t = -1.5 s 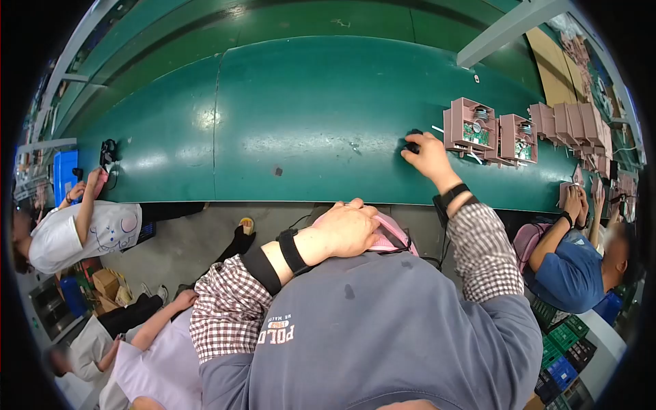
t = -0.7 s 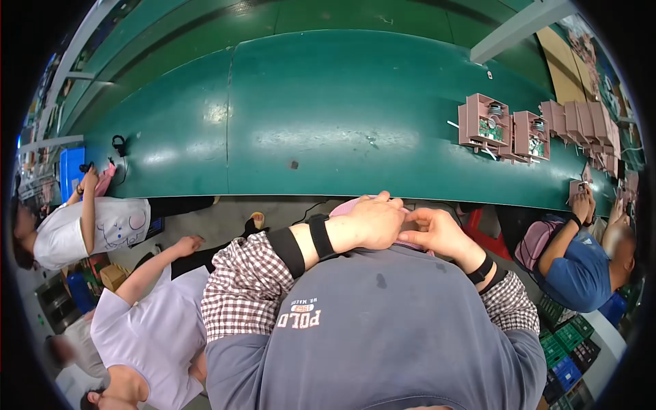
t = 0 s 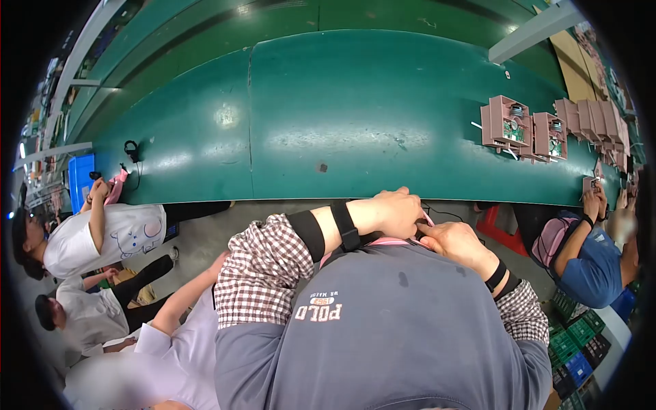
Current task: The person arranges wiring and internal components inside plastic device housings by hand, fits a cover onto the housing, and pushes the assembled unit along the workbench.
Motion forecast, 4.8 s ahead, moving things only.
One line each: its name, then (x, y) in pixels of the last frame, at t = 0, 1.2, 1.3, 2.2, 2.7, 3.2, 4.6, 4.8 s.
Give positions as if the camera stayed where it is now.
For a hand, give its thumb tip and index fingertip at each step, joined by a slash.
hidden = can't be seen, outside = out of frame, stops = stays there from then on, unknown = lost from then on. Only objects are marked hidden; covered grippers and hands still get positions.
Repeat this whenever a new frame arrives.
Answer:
left hand: (411, 227)/(415, 220) (459, 252)/(455, 250) (460, 254)/(458, 250) (483, 220)/(476, 214) (449, 249)/(443, 241) (454, 260)/(453, 254) (471, 209)/(464, 201) (470, 207)/(461, 202)
right hand: (420, 250)/(423, 228) (484, 275)/(476, 267) (487, 282)/(476, 273) (470, 228)/(468, 224) (451, 247)/(451, 243) (470, 266)/(470, 264) (461, 230)/(459, 223) (510, 210)/(510, 202)

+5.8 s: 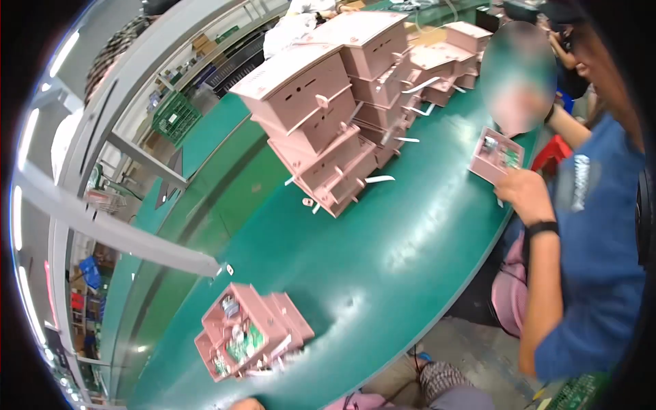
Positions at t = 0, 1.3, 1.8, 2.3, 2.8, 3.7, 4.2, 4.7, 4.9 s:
pink housing with circuit board and speaker: (213, 358) (213, 358) (213, 358) (213, 358) (213, 358) (195, 380) outside (260, 404) (259, 405)
pink housing with circuit board and speaker: (241, 328) (241, 328) (239, 324) (239, 326) (361, 283) (347, 286) stops
pink housing with circuit board and speaker: (275, 326) (275, 326) (275, 326) (275, 326) (275, 326) (266, 324) (342, 346) (330, 325) (328, 327)
left hand: outside outside outside outside (227, 401)/(187, 368) (217, 399)/(177, 368) outside outside/(238, 390) outside/(236, 394)
right hand: (459, 287)/(443, 295) (320, 377)/(305, 366) (271, 345)/(257, 343) (267, 344)/(258, 347) (388, 305)/(393, 302) (285, 360)/(280, 360) (357, 380)/(360, 381) (344, 358)/(338, 352) (303, 401)/(283, 393)

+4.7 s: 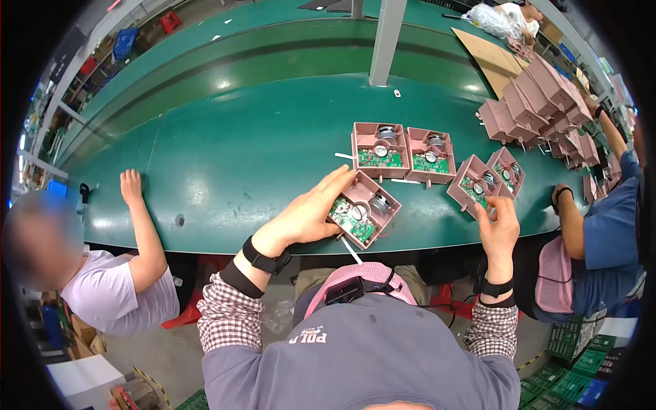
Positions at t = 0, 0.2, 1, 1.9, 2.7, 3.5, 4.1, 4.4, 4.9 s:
pink housing with circuit board and speaker: (363, 209) (362, 210) (355, 209) (376, 222) (375, 223) (371, 220) (372, 216) stops
left hand: (334, 228)/(354, 180) (337, 236)/(342, 183) (338, 244)/(327, 187) (363, 273)/(367, 222) (352, 254)/(346, 216) (381, 260)/(391, 241) (382, 262)/(378, 253) (385, 256)/(382, 242) (375, 253)/(377, 243)
right hand: (477, 211)/(485, 202) (434, 224)/(435, 204) (389, 235)/(380, 223) (409, 230)/(408, 201) (404, 229)/(405, 211) (400, 257)/(397, 248) (392, 261)/(393, 256) (388, 257)/(385, 257) (392, 257)/(390, 256)

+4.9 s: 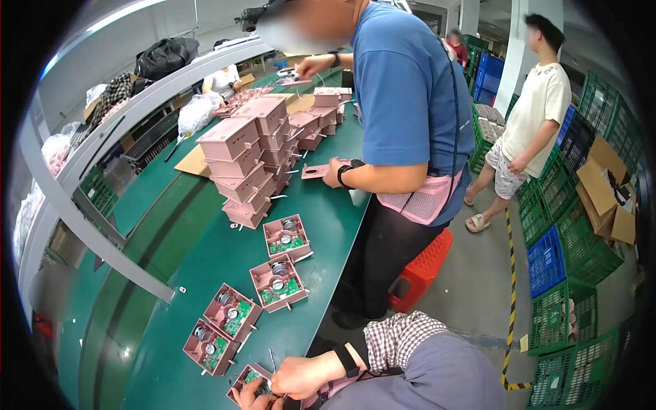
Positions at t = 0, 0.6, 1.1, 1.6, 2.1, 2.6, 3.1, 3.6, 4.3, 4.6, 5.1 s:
pink housing with circuit board and speaker: (252, 387) (249, 386) (255, 392) (255, 391) (252, 390) (255, 391) (252, 395) (253, 395) (240, 394) stops
left hand: (280, 401)/(274, 395) (278, 397)/(272, 400) (276, 403)/(271, 404) (278, 401)/(267, 402) (273, 400)/(273, 402) (279, 408)/(274, 403) (285, 409)/(276, 397) (280, 403)/(274, 396) (269, 400)/(261, 393) stops
right hand: (291, 391)/(289, 391) (289, 385)/(287, 386) (294, 387)/(286, 390) (293, 388)/(286, 390) (292, 387)/(286, 388) (292, 385)/(286, 387) (266, 384)/(255, 383) (261, 387)/(259, 389) (251, 383)/(227, 385) (246, 376)/(234, 376) (251, 388)/(247, 386)

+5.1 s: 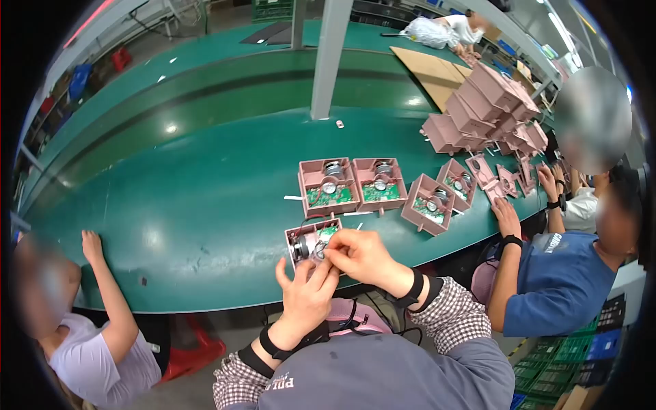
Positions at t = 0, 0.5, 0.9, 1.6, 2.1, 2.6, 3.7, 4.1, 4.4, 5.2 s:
right hand: (332, 256)/(332, 251) (335, 256)/(334, 254) (318, 255)/(312, 250) (340, 264)/(336, 261) (320, 224)/(314, 219) (324, 230)/(324, 231) (339, 253)/(326, 248) (337, 254)/(325, 246) (336, 258)/(324, 247) (336, 263)/(326, 247)

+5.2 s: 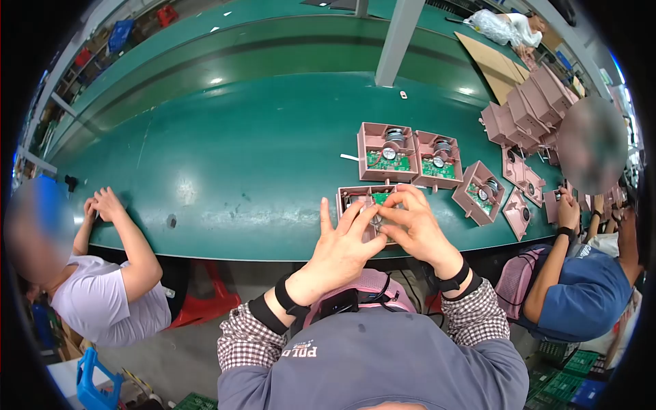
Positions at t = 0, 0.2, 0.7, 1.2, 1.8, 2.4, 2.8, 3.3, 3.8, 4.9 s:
pink cover with vent slots: (518, 213) (518, 213) (518, 213) (521, 206) (522, 224) (431, 237) (428, 234) (440, 226) (408, 223) (394, 210)
right hand: (385, 231)/(378, 212) (384, 231)/(377, 213) (387, 229)/(385, 212) (513, 201)/(527, 195) (523, 235)/(529, 234) (452, 253)/(451, 244) (429, 265)/(437, 229) (435, 266)/(443, 204) (406, 261)/(409, 185) (396, 261)/(382, 182)

